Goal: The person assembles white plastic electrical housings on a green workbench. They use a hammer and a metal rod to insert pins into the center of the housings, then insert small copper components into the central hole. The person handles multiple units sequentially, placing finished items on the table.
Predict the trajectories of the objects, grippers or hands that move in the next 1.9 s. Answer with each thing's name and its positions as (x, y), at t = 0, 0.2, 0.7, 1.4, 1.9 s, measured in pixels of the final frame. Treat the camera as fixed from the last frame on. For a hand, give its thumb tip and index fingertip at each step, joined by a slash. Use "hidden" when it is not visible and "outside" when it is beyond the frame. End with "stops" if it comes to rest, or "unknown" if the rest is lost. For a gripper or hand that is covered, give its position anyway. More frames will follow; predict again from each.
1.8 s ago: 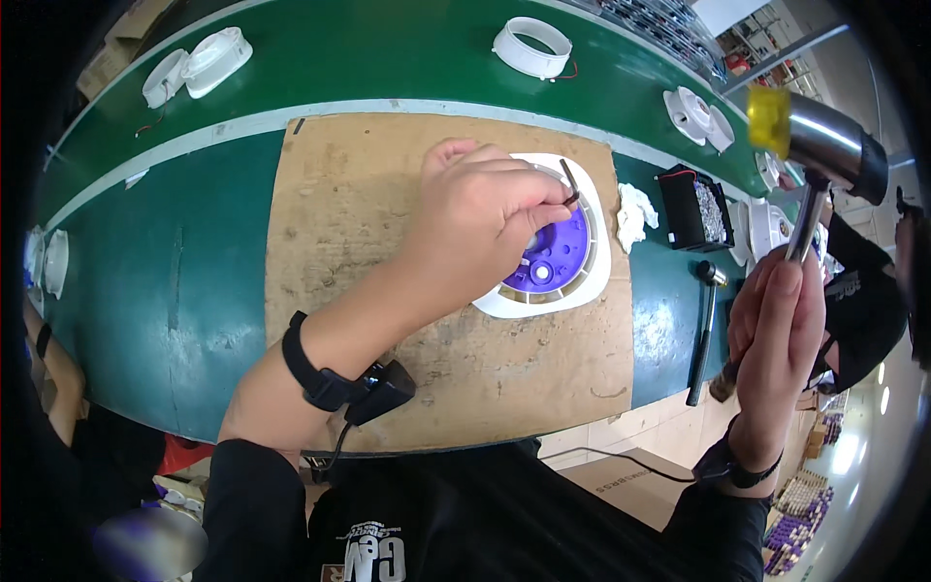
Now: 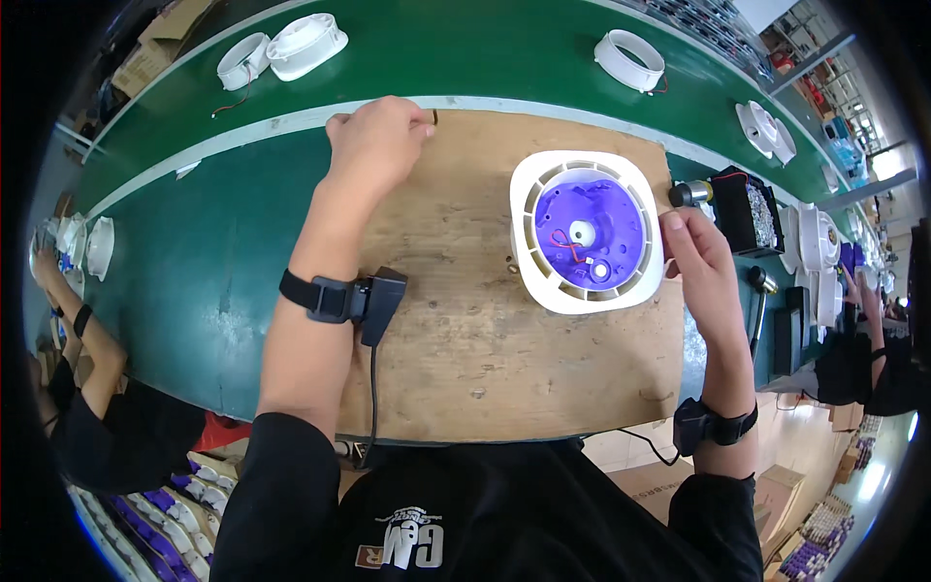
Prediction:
thin metal rod: (433, 118) (426, 126) (408, 145) (382, 175) (382, 175)
white plastic housing with purple insert: (586, 231) (592, 232) (589, 197) (616, 104) (600, 100)
left hand: (424, 123)/(420, 127) (498, 161)/(487, 173) (542, 112)/(563, 92) (501, 139)/(505, 135) (500, 154)/(504, 138)
right hand: (675, 217)/(662, 233) (660, 219)/(649, 232) (707, 166)/(674, 170) (672, 182)/(684, 183) (650, 172)/(662, 170)

